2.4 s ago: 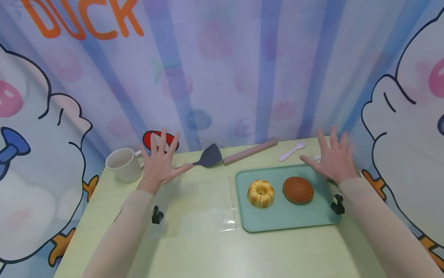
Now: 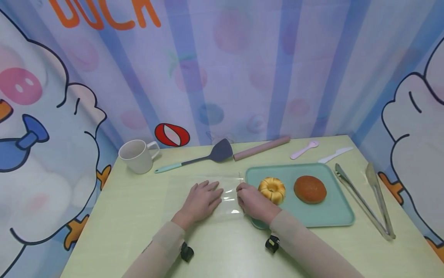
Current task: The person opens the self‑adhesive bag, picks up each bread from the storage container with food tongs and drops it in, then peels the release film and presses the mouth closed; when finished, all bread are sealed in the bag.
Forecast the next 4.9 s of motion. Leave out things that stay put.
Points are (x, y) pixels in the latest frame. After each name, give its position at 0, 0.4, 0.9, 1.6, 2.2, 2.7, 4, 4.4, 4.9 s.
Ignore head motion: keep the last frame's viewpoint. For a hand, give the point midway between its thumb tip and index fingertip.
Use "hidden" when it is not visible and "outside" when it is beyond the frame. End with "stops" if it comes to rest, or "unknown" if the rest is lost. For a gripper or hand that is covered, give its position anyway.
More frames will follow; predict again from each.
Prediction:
metal food tongs: (372, 203) (372, 203) (372, 203) (372, 203) (372, 203) (372, 203) (372, 203) (382, 202) (379, 199)
left hand: (222, 190) (219, 187) (216, 182) (213, 180) stops
right hand: (237, 195) (236, 195) (231, 195) (229, 197) (229, 190) (253, 178) (359, 191) (371, 195) (369, 196)

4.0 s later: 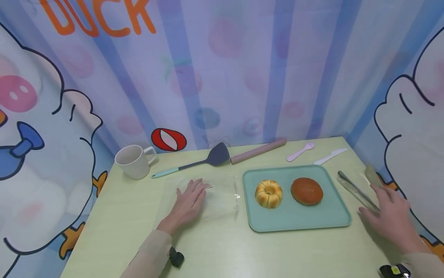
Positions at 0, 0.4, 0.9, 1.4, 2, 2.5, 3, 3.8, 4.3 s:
metal food tongs: (371, 199) (375, 202) (373, 199) (371, 196) (358, 187) (346, 197) (338, 201) (338, 200) (335, 193)
round brown bun: (307, 192) (307, 192) (307, 192) (307, 192) (307, 192) (307, 192) (307, 192) (306, 191) (301, 180)
right hand: (355, 191) (367, 195) (365, 196) (367, 198) (357, 188) (341, 195) (337, 199) (336, 199) (333, 191)

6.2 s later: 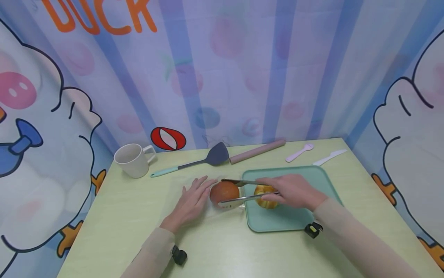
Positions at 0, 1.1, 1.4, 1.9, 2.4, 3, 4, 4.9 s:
metal food tongs: (253, 190) (234, 192) (228, 194) (222, 195) (230, 192) (251, 187) (292, 185) (300, 199)
round brown bun: (225, 194) (210, 197) (206, 198) (204, 199) stops
right hand: (255, 186) (234, 189) (231, 190) (226, 192) (231, 188) (249, 182) (290, 182) (300, 195)

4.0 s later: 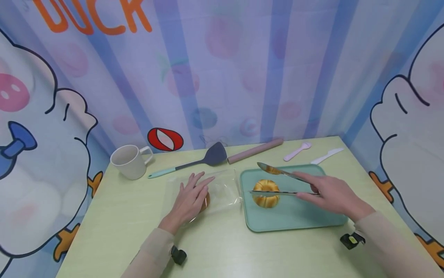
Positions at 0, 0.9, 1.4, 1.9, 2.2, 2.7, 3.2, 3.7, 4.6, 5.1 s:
metal food tongs: (290, 185) (299, 198) (298, 199) (297, 199) (296, 198) (298, 195) (283, 184) (263, 187) (255, 192) (258, 194)
yellow ridged ring-shaped bread: (266, 194) (266, 194) (266, 193) (266, 193) (266, 192) (266, 190) (250, 180) (231, 188) (223, 194) (225, 196)
right hand: (288, 181) (298, 194) (298, 195) (297, 195) (297, 195) (299, 192) (285, 184) (265, 185) (254, 188) (256, 189)

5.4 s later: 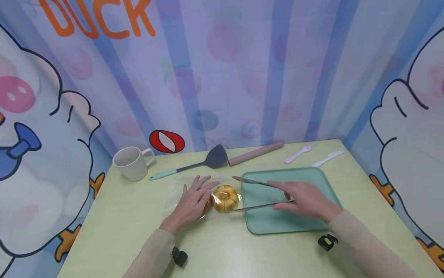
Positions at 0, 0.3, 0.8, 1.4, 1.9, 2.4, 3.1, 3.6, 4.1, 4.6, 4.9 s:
metal food tongs: (267, 195) (282, 188) (316, 190) (345, 193) (362, 197) (370, 205) (374, 209) stops
left hand: (216, 183) (215, 182) (216, 182) (215, 181) (214, 179) (212, 177) (214, 172) (220, 170) (231, 170) (230, 176) (232, 177)
right hand: (266, 191) (282, 186) (315, 191) (345, 196) (356, 204) (367, 204) (347, 195) (288, 196) (251, 201) (236, 211) (232, 214)

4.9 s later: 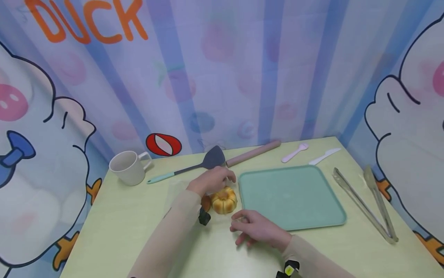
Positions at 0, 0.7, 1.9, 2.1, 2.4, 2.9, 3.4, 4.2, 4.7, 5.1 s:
clear plastic self-adhesive bag: (207, 201) (207, 202) (217, 210) (222, 200) (221, 191) (217, 183) (218, 186) (214, 186) (212, 188) (212, 189)
round brown bun: (201, 203) (201, 203) (214, 214) (221, 207) (221, 198) (225, 195) (231, 197) (225, 199) (223, 201) (223, 204)
yellow ridged ring-shaped bread: (224, 200) (224, 201) (226, 188) (227, 180) (222, 178) (210, 178) (211, 182) (207, 186) (204, 189) (204, 192)
left hand: (230, 178) (229, 178) (215, 170) (210, 167) (202, 162) (191, 159) (192, 163) (189, 164) stops
right hand: (231, 214) (226, 213) (244, 190) (247, 181) (245, 172) (241, 158) (243, 158) (242, 151) (237, 158) (238, 155)

